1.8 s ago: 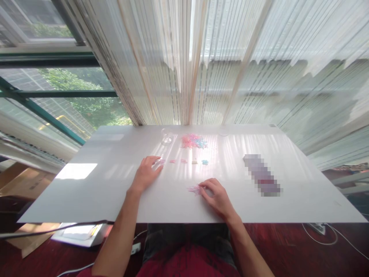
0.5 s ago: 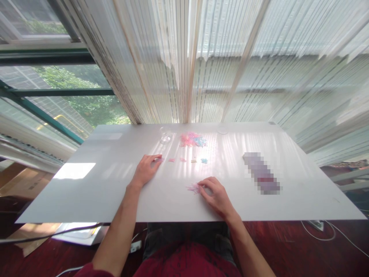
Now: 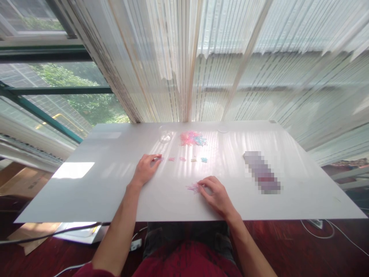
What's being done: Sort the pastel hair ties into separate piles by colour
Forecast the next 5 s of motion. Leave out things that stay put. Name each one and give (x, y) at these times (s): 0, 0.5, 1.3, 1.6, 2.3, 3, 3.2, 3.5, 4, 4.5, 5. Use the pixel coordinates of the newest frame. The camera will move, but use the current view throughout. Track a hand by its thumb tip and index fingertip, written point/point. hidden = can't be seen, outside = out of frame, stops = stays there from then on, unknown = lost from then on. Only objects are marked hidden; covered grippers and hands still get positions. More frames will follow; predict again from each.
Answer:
left hand: (160, 160)/(161, 157) (161, 160)/(163, 157) (194, 186)/(195, 185) (193, 186)/(194, 185) (193, 186)/(195, 186) (191, 184)/(192, 184) (189, 182)/(190, 181) (190, 182)/(190, 181) (191, 185)/(193, 184) (192, 185)/(192, 185) (190, 181)/(191, 181)

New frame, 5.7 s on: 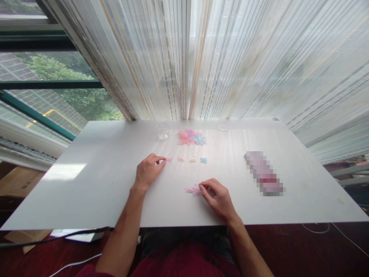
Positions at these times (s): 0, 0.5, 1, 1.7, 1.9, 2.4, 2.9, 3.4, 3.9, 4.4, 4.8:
pink hair tie: hidden hidden hidden (193, 189) (192, 190) (191, 191) (192, 191) (192, 193) (189, 188) (194, 181) (207, 130)
left hand: (164, 161)/(165, 161) (164, 161)/(165, 159) (164, 162)/(166, 160) (188, 191)/(190, 190) (188, 190)/(190, 190) (187, 191)/(188, 192) (188, 193)/(188, 192) (187, 192)/(189, 193) (183, 189)/(185, 190) (190, 179)/(192, 179) (206, 129)/(203, 131)
right hand: (201, 186)/(199, 188) (202, 186)/(199, 187) (202, 186)/(199, 187) (199, 192)/(196, 189) (198, 193)/(195, 190) (196, 194)/(194, 193) (197, 192)/(195, 193) (197, 195)/(193, 194) (201, 188)/(198, 188) (202, 183)/(198, 179) (211, 130)/(207, 137)

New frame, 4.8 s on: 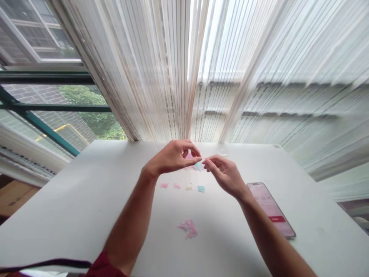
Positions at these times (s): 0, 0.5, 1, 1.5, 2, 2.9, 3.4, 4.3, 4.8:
pink hair tie: (202, 160) (180, 193) (177, 201) (175, 198) (165, 184) (165, 186) (166, 185) hidden hidden
left hand: (201, 159)/(199, 160) (176, 193)/(178, 193) (171, 199)/(173, 200) (169, 197)/(170, 199) (161, 183)/(163, 184) (163, 186)/(165, 182) (165, 186)/(167, 185) (181, 227)/(182, 223) (181, 225)/(183, 222)
right hand: (206, 160)/(203, 166) (182, 193)/(182, 197) (183, 203)/(181, 204) (182, 198)/(181, 201) (184, 200)/(183, 204) (184, 201)/(183, 205) (184, 201)/(183, 205) (197, 225)/(194, 224) (199, 221)/(193, 222)

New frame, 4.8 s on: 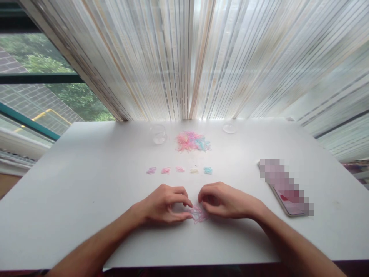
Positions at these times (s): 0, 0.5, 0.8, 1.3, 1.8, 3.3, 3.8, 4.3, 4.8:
pink hair tie: hidden hidden hidden (192, 210) (190, 208) (190, 197) (167, 172) stops
left hand: (189, 213)/(191, 209) (230, 166)/(221, 170) (192, 202)/(190, 207) (187, 210)/(187, 211) (183, 206)/(184, 208) (184, 197)/(187, 198) (162, 174)/(165, 174) (158, 173)/(159, 174) (160, 176)/(161, 174)
right hand: (208, 206)/(201, 208) (209, 202)/(207, 205) (210, 203)/(206, 204) (205, 206)/(205, 208) (202, 201)/(204, 207) (195, 196)/(196, 199) stops

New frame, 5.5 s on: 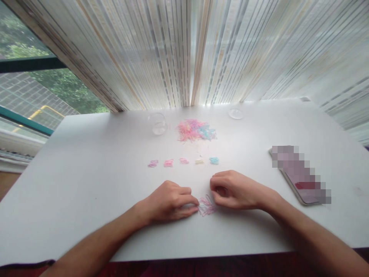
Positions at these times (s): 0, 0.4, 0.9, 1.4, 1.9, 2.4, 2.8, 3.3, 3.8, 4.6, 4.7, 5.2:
purple hair tie: (201, 205) (200, 204) (198, 199) (200, 194) (198, 190) (150, 166) (152, 167) (153, 169) (153, 170) (152, 167) stops
left hand: (196, 207)/(197, 205) (196, 204)/(196, 204) (193, 197)/(195, 199) (194, 197)/(197, 195) (192, 192)/(195, 193) (144, 165)/(142, 166) (148, 169)/(146, 170) (148, 171)/(146, 171) (149, 171)/(146, 172) (147, 168)/(144, 169) (149, 169)/(145, 169) (152, 168)/(147, 168)
right hand: (218, 194)/(225, 198) (216, 194)/(224, 198) (217, 196)/(217, 199) (206, 196)/(206, 200) (205, 191)/(204, 193) (207, 186)/(204, 189) stops

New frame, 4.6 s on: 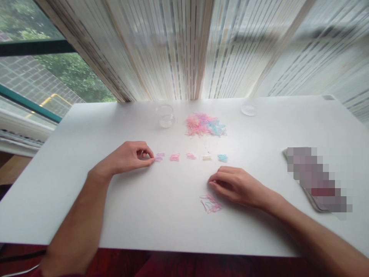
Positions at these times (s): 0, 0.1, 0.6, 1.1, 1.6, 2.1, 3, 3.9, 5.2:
pale pink hair tie: hidden hidden hidden hidden hidden hidden (211, 196) (209, 187) (209, 185)
left hand: (154, 161)/(150, 161) (155, 161)/(151, 161) (158, 161)/(153, 161) (160, 161)/(161, 154) (160, 160)/(161, 155) (199, 201)/(203, 198) (204, 196)/(207, 197) (201, 187)/(204, 189) (201, 185)/(205, 186)
right hand: (215, 184)/(210, 187) (215, 184)/(211, 188) (215, 185)/(211, 188) (215, 184)/(211, 188) (215, 184)/(211, 187) (219, 191)/(218, 195) (220, 195)/(218, 198) (216, 191)/(212, 189) (216, 188)/(214, 189)

